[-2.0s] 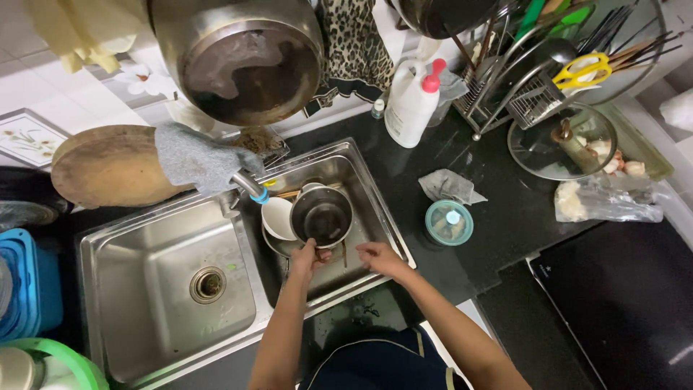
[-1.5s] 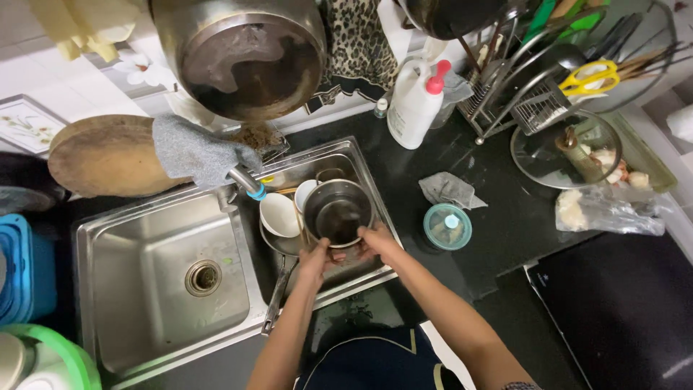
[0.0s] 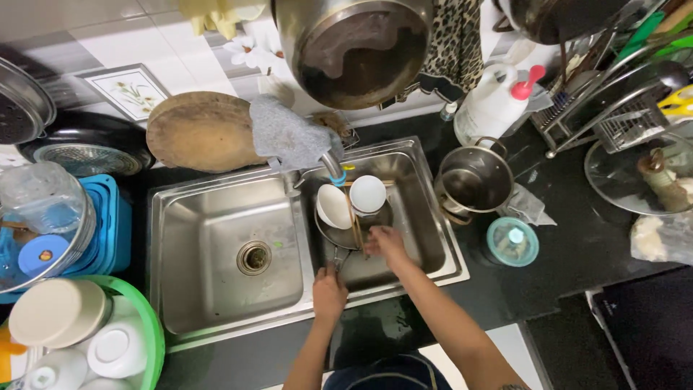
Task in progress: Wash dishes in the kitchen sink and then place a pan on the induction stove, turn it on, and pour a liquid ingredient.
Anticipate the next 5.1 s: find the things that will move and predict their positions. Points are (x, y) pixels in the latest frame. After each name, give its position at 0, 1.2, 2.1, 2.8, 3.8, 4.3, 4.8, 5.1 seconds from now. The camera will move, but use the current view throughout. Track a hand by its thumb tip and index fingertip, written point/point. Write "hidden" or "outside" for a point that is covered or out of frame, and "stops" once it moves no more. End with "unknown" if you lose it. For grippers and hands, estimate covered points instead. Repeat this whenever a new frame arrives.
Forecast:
steel frying pan: (349, 230) (346, 232) (343, 226) (339, 227) (342, 222) (352, 216) (338, 207) (334, 218)
small white bowl: (368, 194) (382, 215) (393, 256) stops
wide white bowl: (334, 206) (334, 206) (334, 206) (334, 206) (348, 197) (374, 181) (384, 199) (380, 202)
left hand: (337, 280)/(334, 265) (332, 278)/(328, 264) (315, 269)/(312, 249) (322, 280)/(318, 260) (331, 272)/(318, 262) (353, 265)/(353, 261) (329, 291)/(320, 259) (318, 315)/(310, 279)
right hand: (373, 229)/(372, 229) (390, 228)/(388, 222) (407, 263)/(402, 254) (408, 236)/(408, 234) (367, 198)/(374, 184) (391, 188)/(376, 167) (395, 200)/(386, 177) (396, 204)/(399, 185)

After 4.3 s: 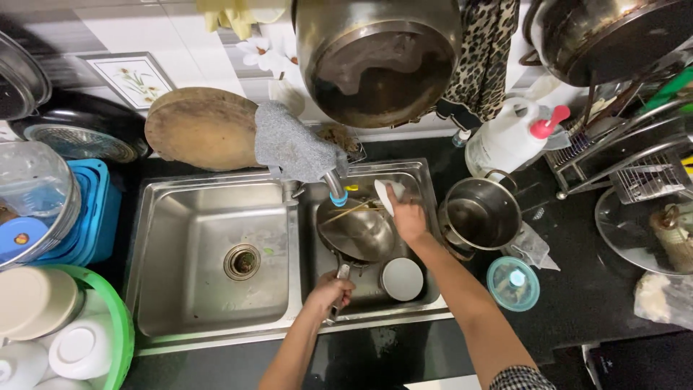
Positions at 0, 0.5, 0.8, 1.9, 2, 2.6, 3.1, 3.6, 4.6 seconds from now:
steel frying pan: (356, 231) (344, 222) (339, 233) (339, 253) (342, 253) (344, 254) (342, 259) (334, 260) (336, 248)
wide white bowl: (386, 197) (393, 216) (388, 219) (385, 226) stops
brown scrubbing net: (337, 138) (337, 138) (337, 138) (337, 138) (337, 138) (355, 135) (373, 224) (330, 276) (349, 245)
left hand: (353, 285)/(352, 281) (325, 314)/(319, 277) (310, 340)/(305, 299) (323, 374)/(324, 336) (324, 370)/(326, 333) (325, 367)/(328, 328) (322, 365)/(327, 331) (317, 365)/(321, 332) (319, 356)/(327, 326)
right hand: (402, 206)/(389, 182) (404, 218)/(397, 193) (405, 222)/(409, 203) (372, 160)/(368, 150) (355, 144)/(346, 129) (383, 129)/(375, 123) (390, 198)/(374, 207) (282, 201)/(281, 181) (343, 246)/(341, 232)

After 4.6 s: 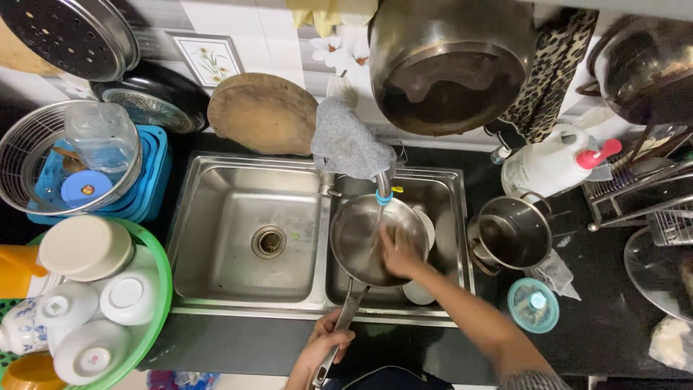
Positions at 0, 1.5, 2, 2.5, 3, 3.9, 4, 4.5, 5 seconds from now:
steel frying pan: (376, 241) (380, 242) (377, 241) (397, 242) (406, 238) (376, 248) (382, 249) (384, 251) (399, 249)
brown scrubbing net: (386, 241) (400, 264) (358, 264) hidden hidden (372, 263) (353, 259) (417, 245) (360, 229)
left hand: (351, 335)/(358, 310) (358, 327)/(360, 313) (360, 325)/(361, 307) (352, 317)/(371, 308) (364, 334)/(372, 331) (346, 338)/(335, 317) (349, 338)/(338, 316) (356, 335)/(342, 312) (366, 333)/(354, 309)
right hand: (377, 241)/(376, 228) (397, 271)/(397, 263) (356, 271)/(350, 257) (406, 285)/(411, 276) (402, 291)/(396, 274) (382, 286)/(371, 245) (355, 279)/(338, 255) (414, 261)/(412, 242) (357, 224)/(354, 227)

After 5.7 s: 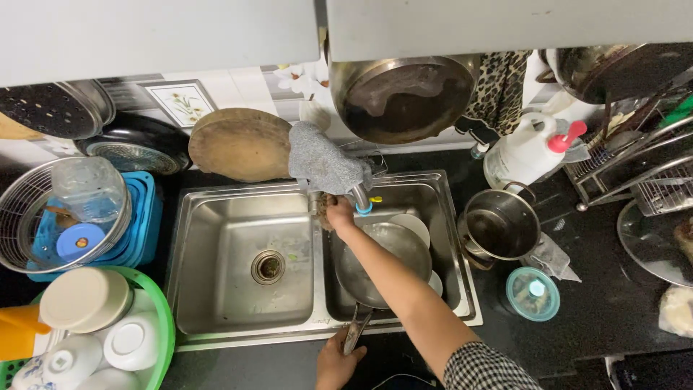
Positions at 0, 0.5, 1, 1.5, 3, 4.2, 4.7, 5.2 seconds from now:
steel frying pan: (384, 263) (403, 263) (410, 260) (395, 273) (290, 289) (310, 281) (276, 282) (267, 266)
brown scrubbing net: (327, 210) (347, 190) (370, 166) stops
grey cloth: (324, 161) (324, 161) (324, 161) (324, 161) (335, 227) (347, 295) (340, 271) (305, 300)
left hand: (363, 350)/(347, 329) (374, 340)/(380, 336) (384, 350)/(384, 337) (366, 384)/(367, 367) outside outside outside outside
right hand: (330, 194)/(332, 195) (380, 222)/(388, 225) (397, 186)/(393, 176) (421, 214)/(421, 188) (317, 283)/(315, 251) (355, 279)/(338, 288) (332, 329)/(320, 297) (298, 379)/(279, 337)

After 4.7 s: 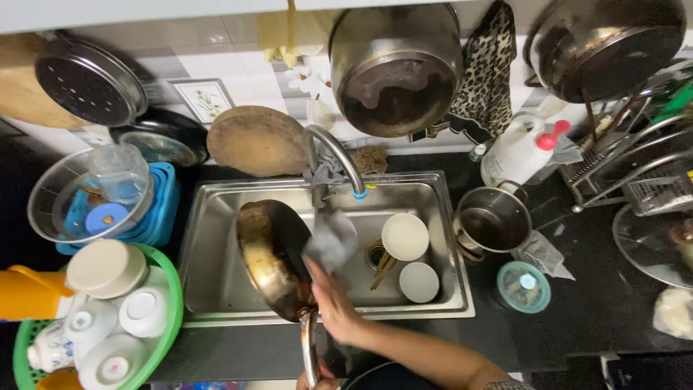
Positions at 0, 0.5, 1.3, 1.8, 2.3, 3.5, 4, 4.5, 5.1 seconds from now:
steel frying pan: (277, 260) (268, 244) (258, 253) (293, 263) (283, 242) hidden hidden hidden outside
grey cloth: (331, 241) (299, 262) (307, 264) (288, 186) (322, 266) hidden (512, 283) outside outside
left hand: (335, 380)/(328, 378) (334, 382)/(331, 376) (325, 377)/(319, 368) (323, 381)/(317, 371) (321, 367)/(315, 362) unknown
right hand: (319, 284)/(311, 260) (286, 323)/(272, 287) (296, 328)/(279, 298) (293, 197)/(280, 201) (310, 237)/(292, 258) (363, 259)/(346, 262) (556, 312)/(514, 286) outside outside

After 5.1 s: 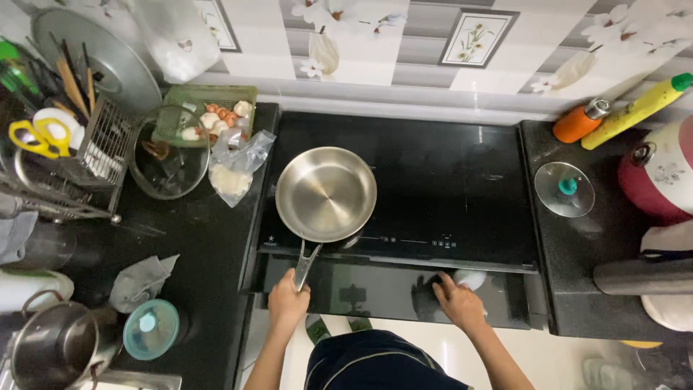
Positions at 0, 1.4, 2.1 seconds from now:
steel frying pan: (326, 194) (321, 206) (295, 215)
grey cloth: (469, 281) outside outside
left hand: (304, 285)/(297, 279) (297, 270)/(283, 254) (288, 315)/(270, 275)
right hand: (436, 293)/(438, 281) outside outside

